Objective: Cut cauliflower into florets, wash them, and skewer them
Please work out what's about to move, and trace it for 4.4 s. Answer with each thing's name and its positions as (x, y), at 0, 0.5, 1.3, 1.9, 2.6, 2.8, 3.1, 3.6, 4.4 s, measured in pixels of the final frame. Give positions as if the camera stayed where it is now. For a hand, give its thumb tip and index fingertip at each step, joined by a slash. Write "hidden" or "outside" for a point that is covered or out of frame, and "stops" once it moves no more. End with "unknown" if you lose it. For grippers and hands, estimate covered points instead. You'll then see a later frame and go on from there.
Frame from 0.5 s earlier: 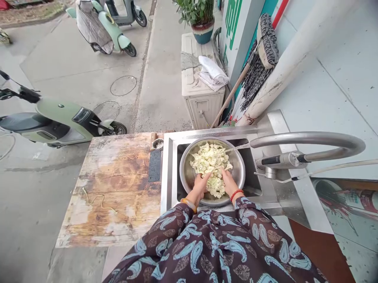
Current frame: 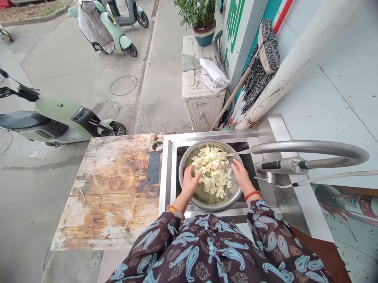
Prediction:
single cauliflower floret: hidden hidden hidden (217, 173) (220, 179) (222, 181) (220, 171) (220, 160) (220, 157)
right hand: (229, 163)/(227, 159) (222, 171)/(220, 167) (226, 163)/(225, 162) (222, 173)/(219, 171) (225, 179)/(223, 178) (227, 180)/(226, 180) (226, 170)/(224, 171) (224, 160)/(222, 160) (222, 158)/(222, 158)

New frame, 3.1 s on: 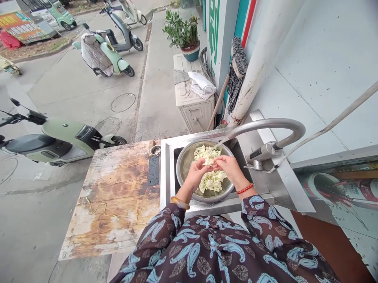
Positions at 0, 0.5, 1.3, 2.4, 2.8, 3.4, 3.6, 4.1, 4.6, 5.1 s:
single cauliflower floret: (209, 161) (209, 152) (209, 150) (227, 151) (226, 152) (220, 151) (218, 151) (212, 150) (210, 150) (208, 151)
left hand: (212, 167)/(210, 162) (212, 157)/(210, 154) (212, 154)/(210, 151) (231, 155)/(227, 151) (229, 156)/(227, 151) (225, 155)/(222, 151) (220, 154)/(219, 151) (216, 153)/(214, 151) (213, 152)/(212, 150) (211, 153)/(211, 151)
right hand: (214, 160)/(213, 162) (212, 153)/(211, 153) (211, 151)/(211, 152) (230, 152)/(229, 152) (229, 153)/(228, 153) (224, 153)/(223, 153) (221, 152)/(220, 151) (215, 151)/(215, 150) (213, 150)/(213, 151) (210, 152)/(211, 151)

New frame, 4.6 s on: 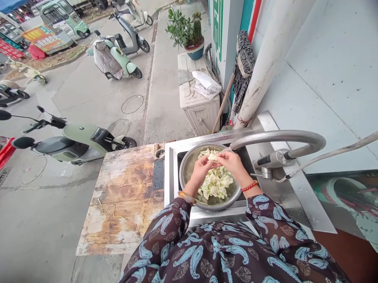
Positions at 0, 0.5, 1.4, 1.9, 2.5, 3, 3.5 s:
left hand: (216, 161)/(215, 158) (214, 162)/(214, 159) (213, 162)/(211, 160) (212, 162)/(212, 158) (206, 171)/(204, 166) (203, 173)/(201, 168) (203, 178)/(199, 169)
right hand: (216, 158)/(216, 158) (213, 159)/(214, 159) (216, 158)/(215, 159) (226, 162)/(223, 157) (212, 171)/(211, 168) (213, 186)/(209, 172) (223, 167)/(218, 165)

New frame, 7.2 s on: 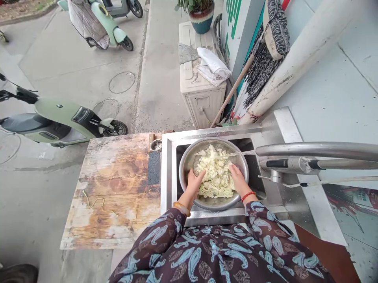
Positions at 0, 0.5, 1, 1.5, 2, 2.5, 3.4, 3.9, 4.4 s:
round stainless steel bowl: (214, 174) (214, 174) (214, 174) (213, 176) (215, 174) (214, 173) (212, 174) (211, 175) (206, 177)
pile of cauliflower florets: (214, 171) (213, 172) (213, 170) (214, 171) (214, 171) (214, 171) (212, 169) (209, 169) (202, 170)

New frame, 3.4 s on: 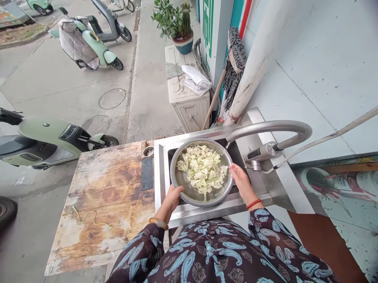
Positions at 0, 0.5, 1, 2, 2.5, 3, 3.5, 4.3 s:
round stainless steel bowl: (202, 172) (201, 173) (197, 176) (192, 178) (196, 176) (196, 176) (200, 175) (205, 174)
pile of cauliflower florets: (203, 168) (200, 168) (193, 170) (188, 172) (191, 170) (191, 169) (204, 171) (208, 171)
left hand: (184, 190)/(183, 185) (184, 190)/(183, 184) (181, 195)/(180, 187) (179, 205)/(173, 186) (186, 205)/(174, 184) unknown
right hand: (231, 169)/(230, 164) (209, 167)/(217, 156) (200, 171)/(209, 157) (195, 171)/(203, 159) (199, 169)/(207, 158) (200, 169)/(208, 158) (231, 170)/(228, 160) (227, 171)/(225, 161)

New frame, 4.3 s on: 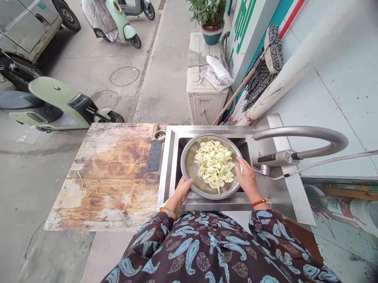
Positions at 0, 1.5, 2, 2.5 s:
left hand: (195, 182)/(193, 176) (202, 156)/(197, 152) (203, 151)/(205, 152) (209, 145)/(208, 145)
right hand: (237, 167)/(236, 158) (229, 151)/(228, 149) (221, 161)/(218, 157) (214, 150)/(211, 150)

